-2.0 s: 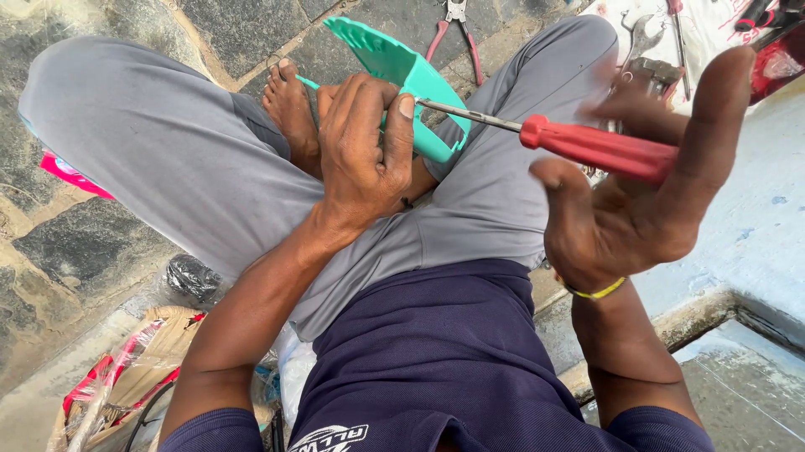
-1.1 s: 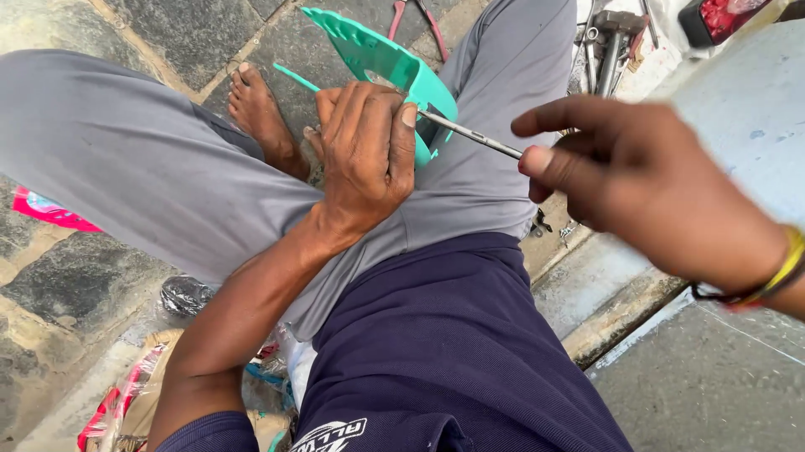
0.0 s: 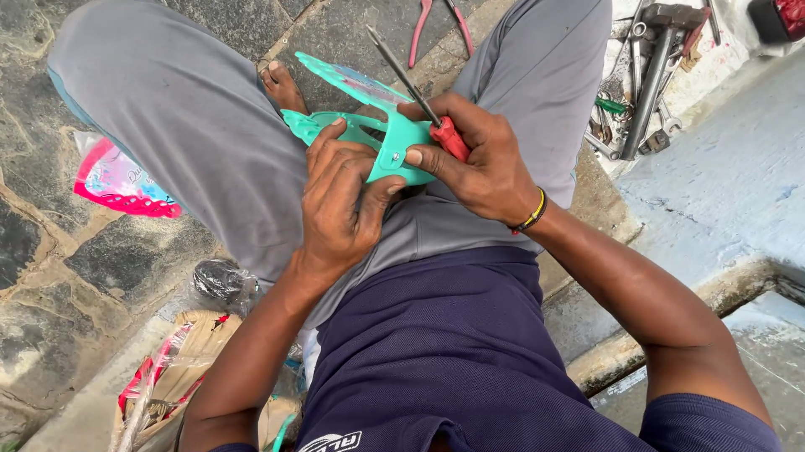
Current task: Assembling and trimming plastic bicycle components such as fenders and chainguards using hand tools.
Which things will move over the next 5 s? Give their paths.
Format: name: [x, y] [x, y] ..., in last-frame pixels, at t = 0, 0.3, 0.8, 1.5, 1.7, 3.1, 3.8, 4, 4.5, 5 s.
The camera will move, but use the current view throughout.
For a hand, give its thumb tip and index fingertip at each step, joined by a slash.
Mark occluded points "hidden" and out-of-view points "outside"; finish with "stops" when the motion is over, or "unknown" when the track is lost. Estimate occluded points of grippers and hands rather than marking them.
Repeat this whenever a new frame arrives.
teal plastic bicycle guard: [384, 126] [383, 124] [378, 129] [369, 138] [370, 136] [360, 136] [226, 105] [169, 118] [182, 127] [230, 121]
red-handled screwdriver: [438, 126] [447, 140] [507, 218] [486, 227] [504, 226] [489, 235] [403, 84] [375, 101] [373, 138] [384, 158]
left hand: [403, 175]/[387, 171] [401, 170]/[393, 168] [406, 179]/[399, 177] [397, 185]/[389, 181] [404, 186]/[396, 186] [400, 183]/[391, 185] [71, 140]/[103, 167] outside/[26, 173] [296, 223]/[272, 169] [276, 226]/[278, 191]
right hand: [407, 157]/[411, 118] [429, 184]/[437, 117] [525, 247]/[514, 210] [518, 271]/[514, 219] [512, 256]/[513, 226] [500, 261]/[485, 209] [390, 114]/[380, 75] [372, 107]/[361, 94] [356, 136]/[359, 120] [357, 152]/[361, 139]

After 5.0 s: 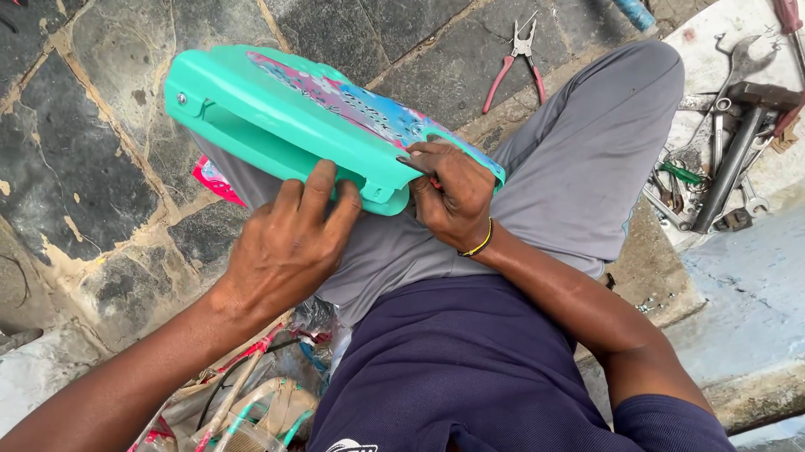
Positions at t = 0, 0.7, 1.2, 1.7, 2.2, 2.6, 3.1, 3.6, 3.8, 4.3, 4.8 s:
teal plastic bicycle guard: [314, 123] [296, 129] [345, 117] [375, 114] [415, 106] [464, 123] [485, 91] [534, 84] [537, 86] [535, 84] [544, 76]
red-handled screwdriver: [431, 177] [432, 184] [482, 192] [476, 189] [469, 202] [488, 202] [725, 210] [681, 286] [677, 282] [698, 270] [701, 256]
left hand: [329, 214]/[337, 185] [356, 222]/[378, 165] [407, 206]/[403, 147] [380, 250]/[355, 203] [407, 180]/[421, 189] [438, 178]/[448, 195] [520, 159]/[521, 163] [566, 135]/[575, 129] [565, 149]/[578, 144] [570, 144]/[577, 138] [566, 144]/[571, 140]
right hand: [409, 168]/[415, 157] [421, 175]/[421, 147] [435, 187]/[425, 182] [430, 177]/[425, 171] [434, 191]/[434, 194] [458, 187]/[461, 197] [695, 192]/[668, 187] [665, 291]/[668, 287] [662, 285]/[666, 288] [681, 283]/[681, 286] [702, 244]/[703, 232]

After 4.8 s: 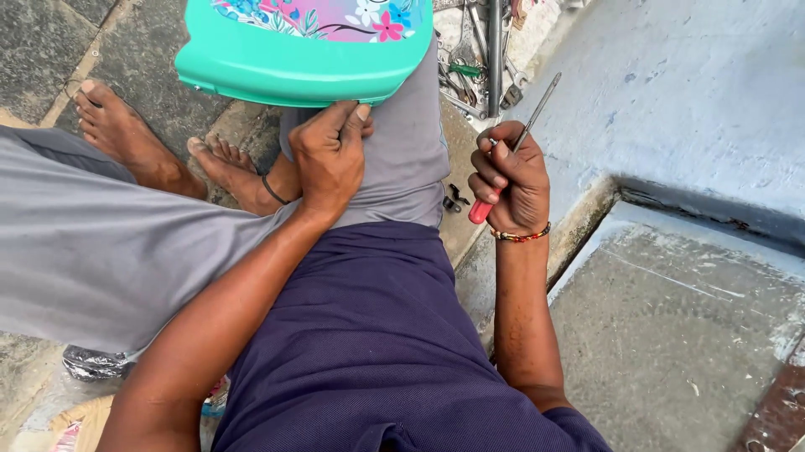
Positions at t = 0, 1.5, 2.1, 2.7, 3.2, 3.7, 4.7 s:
teal plastic bicycle guard: [308, 44] [294, 64] [335, 43] [340, 40] [352, 32] [339, 7] [343, 3]
red-handled screwdriver: [509, 157] [509, 161] [438, 131] [435, 133] [438, 123] [431, 180] [413, 177]
left hand: [364, 105]/[367, 99] [367, 104]/[369, 102] [376, 116]/[384, 103] [384, 119]/[389, 116] [385, 123]/[386, 119] [386, 97]/[388, 91] [388, 95]/[391, 90]
right hand: [505, 147]/[502, 137] [505, 182]/[506, 185] [403, 127]/[410, 116] [397, 123]/[406, 116] [399, 123]/[418, 105] [421, 187]/[433, 168] [401, 180]/[413, 161]

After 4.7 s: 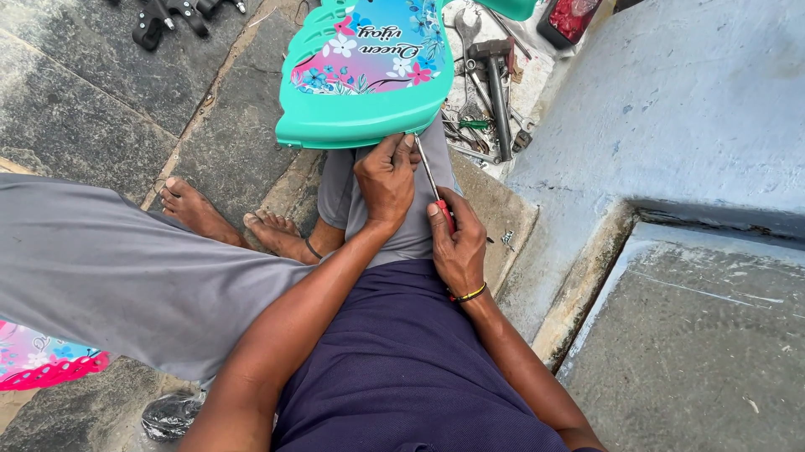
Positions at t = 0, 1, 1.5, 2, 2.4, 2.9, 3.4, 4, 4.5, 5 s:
right hand: [431, 207]/[439, 190] [434, 206]/[441, 189] [433, 203]/[440, 187] [432, 207]/[440, 190] [441, 201]/[439, 190] [452, 192]/[438, 187] [454, 191]/[439, 187] [431, 202]/[432, 190] [440, 201]/[438, 195] [464, 182]/[438, 183]

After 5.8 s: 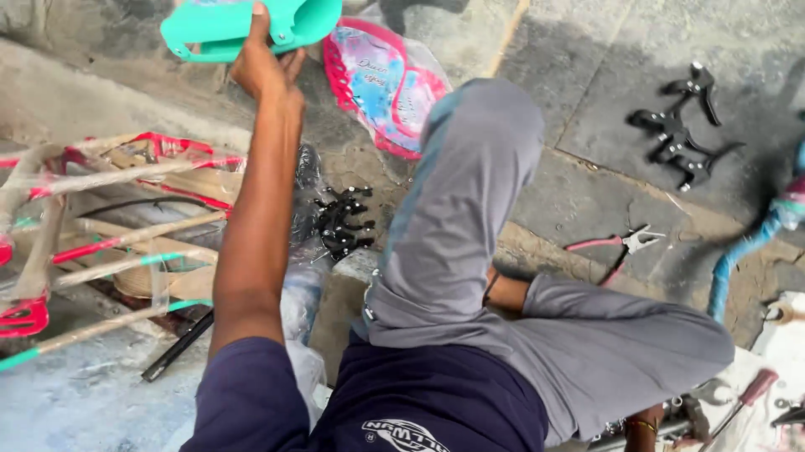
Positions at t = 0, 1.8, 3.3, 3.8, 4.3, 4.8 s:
teal plastic bicycle guard: [252, 25] [361, 108] stops
pink plastic bicycle guard: [381, 88] [539, 71] [619, 233] [605, 215] [614, 230] [578, 218]
clear plastic bag: [390, 82] [523, 89] [603, 247] [592, 235] [603, 245] [589, 214]
left hand: [257, 7]/[266, 21] [496, 87]/[522, 18] [561, 258]/[583, 248] [560, 255]/[586, 243] [550, 255]/[574, 235] [541, 210]/[546, 190]
right hand: [637, 372]/[639, 370] [584, 263]/[597, 253] [592, 289]/[606, 272] [589, 270]/[589, 264] [593, 296]/[612, 301] [511, 256]/[527, 239]

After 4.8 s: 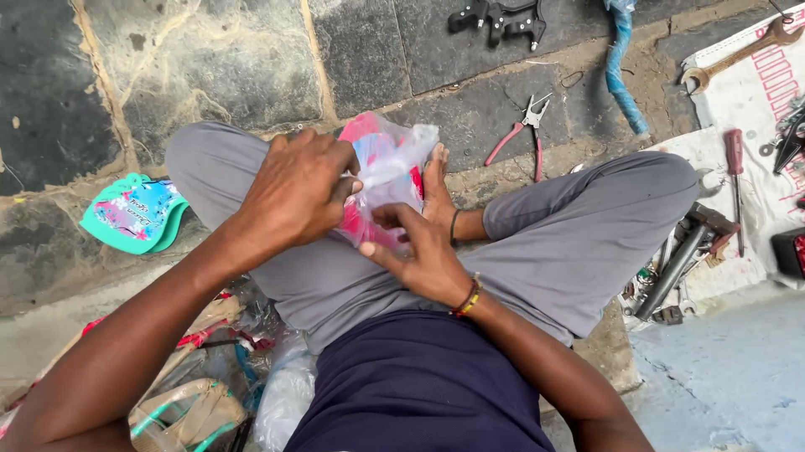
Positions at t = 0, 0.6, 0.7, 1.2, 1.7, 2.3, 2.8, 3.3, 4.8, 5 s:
pink plastic bicycle guard: [381, 176] [368, 153] [416, 155] [409, 140] [430, 155] [451, 159] [466, 158] [484, 164] outside outside
clear plastic bag: [390, 166] [352, 111] [396, 140] [418, 140] [424, 165] [466, 189] [483, 195] [497, 196] [404, 82] [370, 84]
left hand: [350, 190]/[344, 172] [332, 130]/[317, 127] [355, 159]/[346, 154] [360, 195]/[358, 163] [347, 166]/[343, 164] [462, 243]/[462, 207] [451, 249]/[476, 214] [397, 48]/[415, 36] outside outside
right hand: [370, 239]/[379, 215] [392, 135]/[405, 123] [390, 158]/[398, 143] [383, 192]/[375, 182] [476, 209]/[473, 199] [532, 218]/[527, 208] [481, 231]/[483, 218] [606, 259]/[585, 207] outside [782, 156]/outside

